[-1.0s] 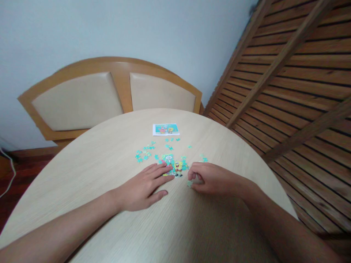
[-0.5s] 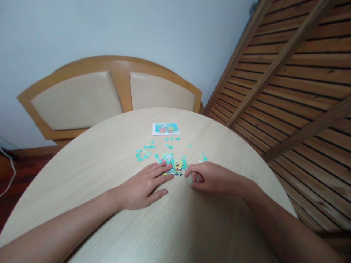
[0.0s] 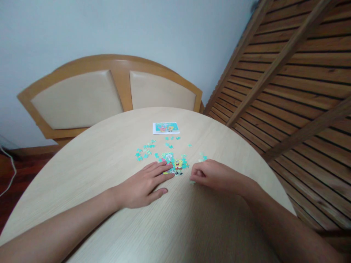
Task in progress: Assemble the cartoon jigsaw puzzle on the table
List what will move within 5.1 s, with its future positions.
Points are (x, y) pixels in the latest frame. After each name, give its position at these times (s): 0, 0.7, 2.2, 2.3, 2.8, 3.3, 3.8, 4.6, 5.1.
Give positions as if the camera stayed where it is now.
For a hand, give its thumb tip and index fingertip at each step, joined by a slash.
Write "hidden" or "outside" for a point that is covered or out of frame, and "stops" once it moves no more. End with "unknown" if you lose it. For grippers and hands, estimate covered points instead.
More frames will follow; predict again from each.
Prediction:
teal puzzle piece: hidden hidden hidden hidden hidden hidden (140, 158) (147, 160) (154, 164)
left hand: (166, 191)/(176, 176) (168, 173)/(171, 174) (160, 177)/(163, 175) (159, 178)/(161, 176) (159, 181)/(160, 183) (143, 156)/(142, 147) (134, 152)/(138, 150) (147, 159)/(147, 160) (148, 168)/(149, 169)
right hand: (191, 177)/(197, 182) (171, 172)/(171, 177) (174, 185)/(163, 174) (174, 185)/(163, 174) (174, 184)/(164, 175) (175, 185)/(165, 177) (175, 186)/(165, 178) (175, 186)/(165, 177) (176, 184)/(167, 176)

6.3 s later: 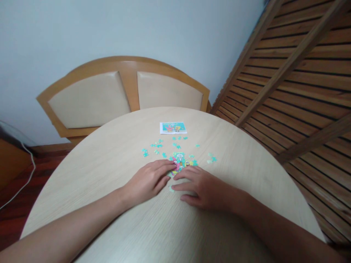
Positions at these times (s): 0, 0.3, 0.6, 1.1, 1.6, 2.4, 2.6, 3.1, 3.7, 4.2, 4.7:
pale green puzzle piece: (172, 189) (191, 191) (196, 187) (200, 182) (200, 182) (201, 180) (198, 178) (200, 176) (197, 174) (195, 174) (194, 174)
left hand: (169, 177)/(178, 168) (170, 183)/(178, 177) (169, 182)/(178, 176) unknown
right hand: (181, 198)/(172, 190) (195, 196)/(196, 196) (199, 189)/(200, 191) (205, 183)/(200, 182) (206, 184)/(201, 182) (205, 183)/(203, 180) (208, 180)/(198, 181) (205, 180)/(201, 176) (201, 175)/(198, 174) (198, 174)/(194, 173) (196, 174)/(192, 175)

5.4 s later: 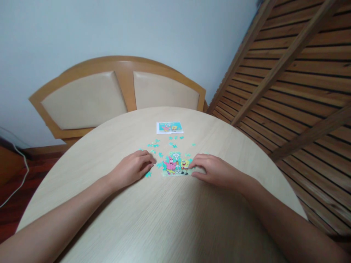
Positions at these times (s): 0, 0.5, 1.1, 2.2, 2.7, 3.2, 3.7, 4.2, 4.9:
teal puzzle piece: hidden hidden hidden (194, 156) (196, 169) (196, 170) (195, 170) (195, 165) (193, 166)
left hand: (153, 164)/(156, 166) (153, 170)/(156, 154) (156, 163)/(160, 156) (160, 177)/(172, 169) stops
right hand: (192, 174)/(188, 170) (193, 164)/(189, 155) (196, 158)/(192, 154) (195, 157)/(189, 153) (200, 169)/(193, 164) (198, 172)/(195, 170) (196, 173)/(198, 171) (196, 162)/(190, 163) (194, 161)/(186, 153)

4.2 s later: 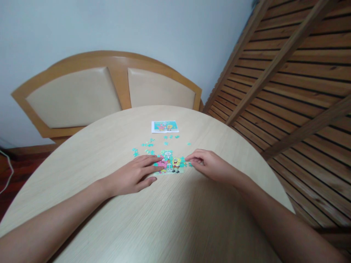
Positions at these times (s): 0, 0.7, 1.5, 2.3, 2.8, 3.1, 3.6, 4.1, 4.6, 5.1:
left hand: (155, 178)/(167, 168) (155, 178)/(168, 170) (158, 165)/(161, 164) (158, 168)/(159, 170) (157, 167)/(159, 170) (157, 167)/(158, 159) (147, 157)/(146, 147) (152, 158)/(154, 148) stops
right hand: (192, 162)/(185, 163) (189, 160)/(181, 152) (169, 181)/(161, 164) (177, 184)/(165, 173) (177, 186)/(166, 173) (178, 185)/(167, 173) (187, 166)/(180, 159) (191, 159)/(186, 153) (196, 154)/(193, 147) (205, 146)/(200, 147)

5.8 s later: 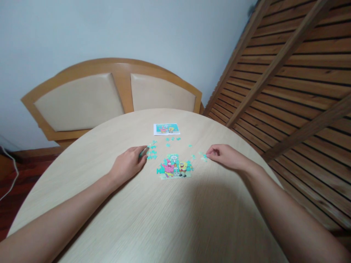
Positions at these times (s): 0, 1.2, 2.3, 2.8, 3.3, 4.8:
pale green edge puzzle piece: (204, 159) (199, 166) (199, 185) (169, 191) (169, 190) (158, 178)
left hand: (145, 156)/(147, 149) (155, 167)/(161, 163) (156, 168)/(163, 164) (158, 180)/(158, 182) (166, 195)/(168, 189) (156, 176)/(157, 175)
right hand: (207, 155)/(207, 157) (206, 165)/(199, 167) (205, 187)/(198, 186) (170, 200)/(168, 195) (181, 174)/(181, 177) (182, 174)/(181, 178)

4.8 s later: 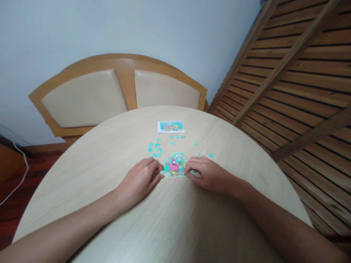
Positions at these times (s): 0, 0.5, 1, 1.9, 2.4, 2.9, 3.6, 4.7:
teal puzzle piece: (155, 156) (155, 156) (155, 156) (155, 156) (155, 156) (155, 156) (153, 159) (162, 165)
left hand: (161, 175)/(161, 173) (162, 177)/(162, 175) (162, 178)/(165, 174) (165, 178)/(166, 174) (153, 158)/(153, 156) (153, 158)/(156, 155) (151, 160)/(155, 160) (161, 165)/(162, 167)
right hand: (187, 173)/(186, 177) (186, 177)/(179, 174) (186, 177)/(178, 175) (187, 178)/(179, 175) (186, 178)/(178, 175) (186, 178)/(178, 175) (186, 178)/(178, 175) (188, 185)/(178, 178)

